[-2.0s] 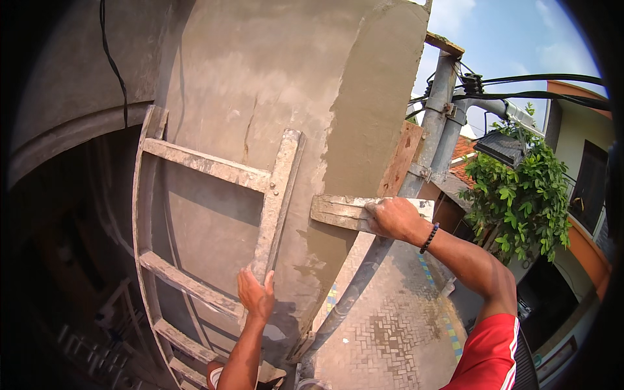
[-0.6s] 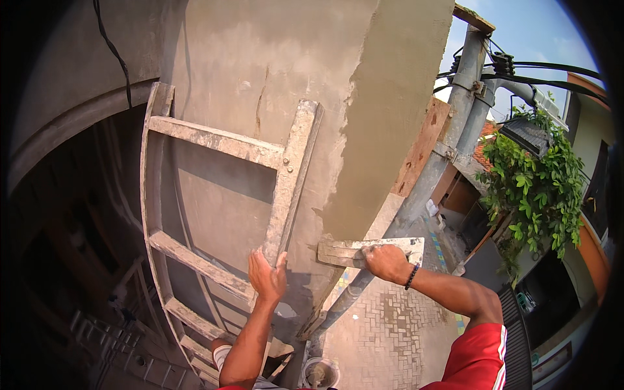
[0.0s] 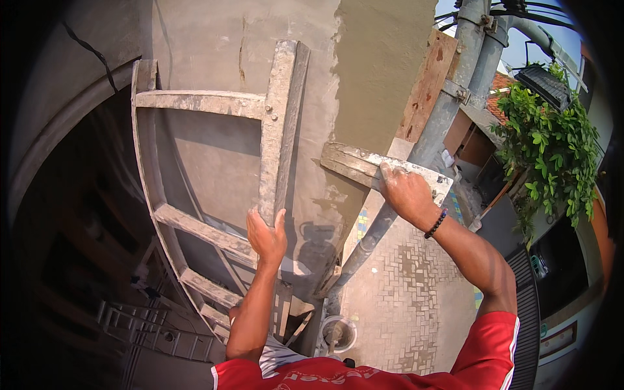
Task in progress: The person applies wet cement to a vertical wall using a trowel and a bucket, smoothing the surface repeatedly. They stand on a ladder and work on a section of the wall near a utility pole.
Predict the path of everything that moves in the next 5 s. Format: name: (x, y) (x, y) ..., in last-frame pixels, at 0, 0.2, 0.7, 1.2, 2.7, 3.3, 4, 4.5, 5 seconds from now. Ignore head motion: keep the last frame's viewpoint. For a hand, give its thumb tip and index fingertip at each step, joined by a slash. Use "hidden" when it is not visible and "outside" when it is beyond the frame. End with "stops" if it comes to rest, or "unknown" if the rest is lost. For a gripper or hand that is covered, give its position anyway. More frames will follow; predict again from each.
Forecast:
long rectangular plastering trowel: (385, 174) (368, 231) (364, 310) (367, 330) (354, 302) (357, 321) (365, 323) (391, 339) (401, 334)
left hand: (283, 211)/(259, 207) (283, 207)/(257, 203) (268, 207)/(240, 203) (256, 206)/(228, 201) (401, 187)/(398, 181) (401, 185)/(401, 181) (403, 186)/(399, 181) (405, 188)/(399, 182) (406, 258)/(403, 252)
right hand: (390, 183)/(390, 165) (366, 239)/(364, 228) (364, 299)/(360, 296) (376, 328)/(370, 322) (354, 277)/(351, 276) (346, 274)/(344, 274) (359, 289)/(356, 289) (367, 313)/(364, 312) (358, 332)/(354, 331)

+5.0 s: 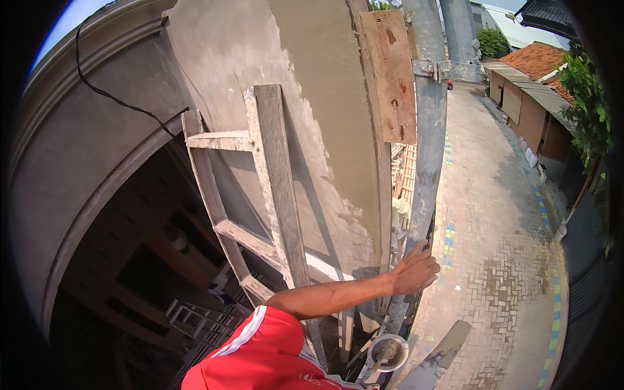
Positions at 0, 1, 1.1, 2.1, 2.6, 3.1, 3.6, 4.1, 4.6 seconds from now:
long rectangular plastering trowel: (434, 363) (409, 335) (409, 334) (377, 343) (364, 346) (338, 350) (343, 347) (350, 347) (354, 349)
left hand: (435, 278)/(433, 271) (387, 340)/(396, 338) (387, 340)/(396, 338) (380, 317)/(388, 321) (360, 339)/(366, 345) (343, 344)/(348, 350) (349, 343)/(352, 347) (353, 342)/(357, 343) (359, 345)/(364, 346)
right hand: (389, 353)/(386, 352) (403, 341)/(394, 334) (400, 341)/(394, 334) (411, 311)/(408, 306) (407, 363)/(406, 361) outside (370, 374)/(372, 376) (375, 371)/(381, 373) (382, 369)/(387, 368)

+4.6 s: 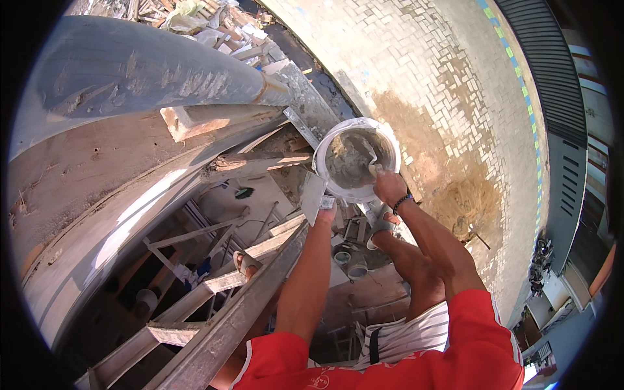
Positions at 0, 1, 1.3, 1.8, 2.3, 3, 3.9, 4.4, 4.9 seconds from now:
long rectangular plastering trowel: (313, 197) (318, 195) (311, 209) (319, 259) (305, 292) (311, 263) hidden hidden hidden
small wooden-handled scoop trowel: (372, 162) (357, 178) (372, 184) (446, 260) (425, 257) (373, 179) hidden hidden hidden
left hand: (309, 185)/(316, 176) (310, 184)/(315, 175) (303, 206)/(315, 195) (288, 266)/(311, 249) (263, 304)/(291, 281) (306, 296)/(327, 275) unknown
right hand: (379, 181)/(380, 169) (383, 202)/(373, 189) (399, 214)/(391, 206) (404, 244)/(408, 209) (399, 214)/(397, 189) (374, 191)/(369, 191) (547, 301)/(545, 283) unknown

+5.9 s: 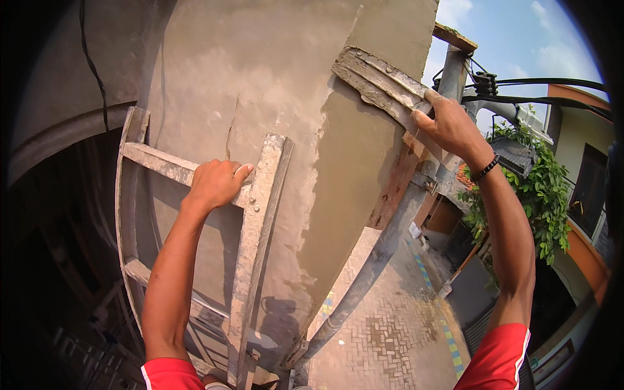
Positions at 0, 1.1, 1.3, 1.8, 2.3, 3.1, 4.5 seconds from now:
long rectangular plastering trowel: (400, 100) (414, 78) (421, 60) (442, 46) (466, 75) (387, 176) (421, 71)
right hand: (417, 112)/(429, 107) (433, 96)/(449, 89) (436, 73)/(453, 70) (447, 40)/(462, 52) (476, 77)/(486, 89) (404, 177)/(415, 172) (435, 75)/(446, 78)

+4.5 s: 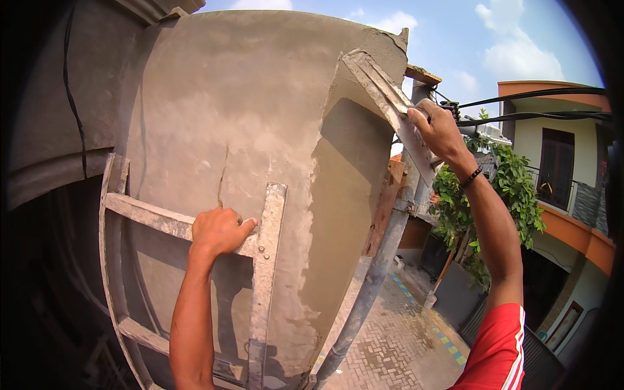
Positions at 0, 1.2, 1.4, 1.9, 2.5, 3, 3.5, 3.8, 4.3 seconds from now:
long rectangular plastering trowel: (395, 109) (415, 84) (405, 103) (411, 77) (372, 213) (400, 120) (359, 277) (345, 319) (409, 222)
right hand: (408, 113)/(416, 113) (423, 74)/(429, 84) (412, 100)/(419, 105) (420, 68)/(426, 80) (384, 219)/(391, 205) (411, 117)/(414, 119) (365, 286)/(372, 273) (365, 317)/(366, 311) (421, 217)/(402, 215)

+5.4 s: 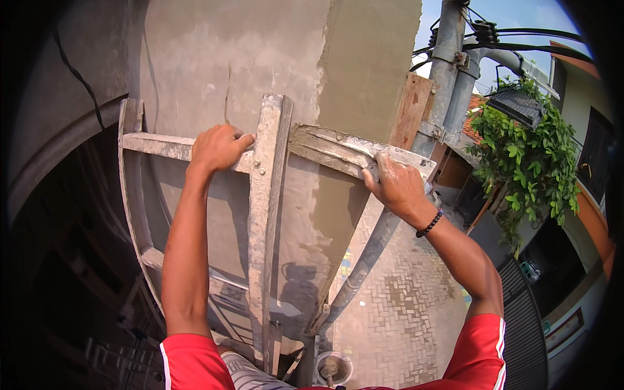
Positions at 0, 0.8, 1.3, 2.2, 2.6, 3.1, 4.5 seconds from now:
long rectangular plastering trowel: (361, 159) (410, 174) (459, 158) (410, 67) (474, 120) (383, 110) (384, 87)
right hand: (368, 174)/(383, 160) (421, 193)/(431, 181) (460, 177)/(474, 167) (420, 76)/(438, 66) (481, 119)/(492, 121) (395, 100)/(403, 92) (403, 89)/(414, 78)

